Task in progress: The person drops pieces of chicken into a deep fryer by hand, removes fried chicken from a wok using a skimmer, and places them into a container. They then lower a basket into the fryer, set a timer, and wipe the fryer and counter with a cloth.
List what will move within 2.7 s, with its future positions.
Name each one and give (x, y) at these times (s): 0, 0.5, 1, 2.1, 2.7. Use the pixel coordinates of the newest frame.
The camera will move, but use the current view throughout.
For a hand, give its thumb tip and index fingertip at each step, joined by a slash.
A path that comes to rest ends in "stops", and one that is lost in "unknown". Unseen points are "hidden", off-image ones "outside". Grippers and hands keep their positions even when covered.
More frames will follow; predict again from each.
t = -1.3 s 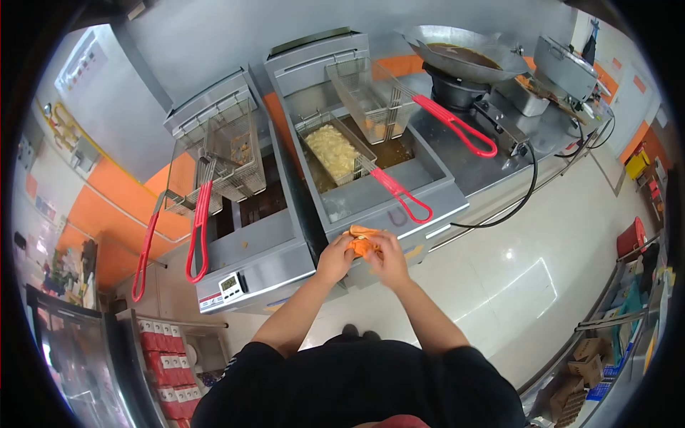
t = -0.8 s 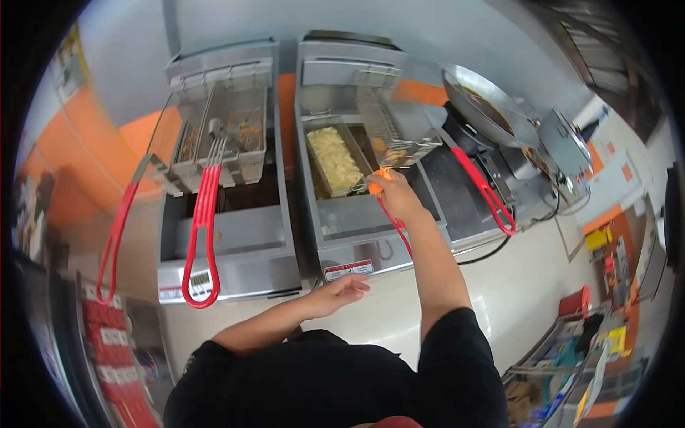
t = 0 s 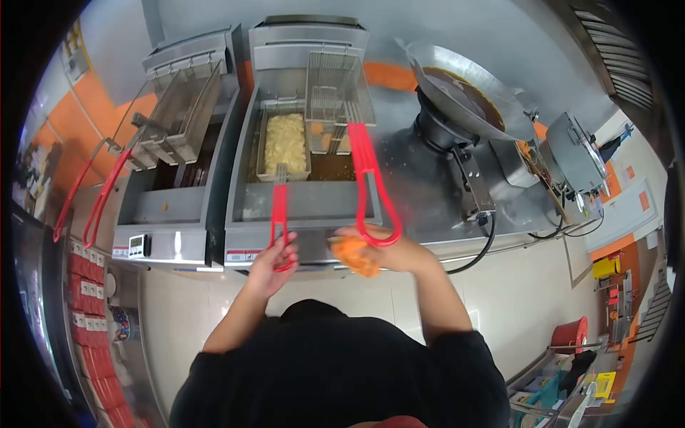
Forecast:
orange cloth: (354, 255) (406, 212) (388, 150) (381, 275) hidden
left hand: (283, 244)/(291, 239) (263, 241)/(274, 238) (242, 237)/(268, 241) (218, 343)/(216, 325) outside
right hand: (364, 244)/(351, 225) (407, 211)/(408, 202) (382, 160)/(378, 154) (290, 318)/(281, 311) outside

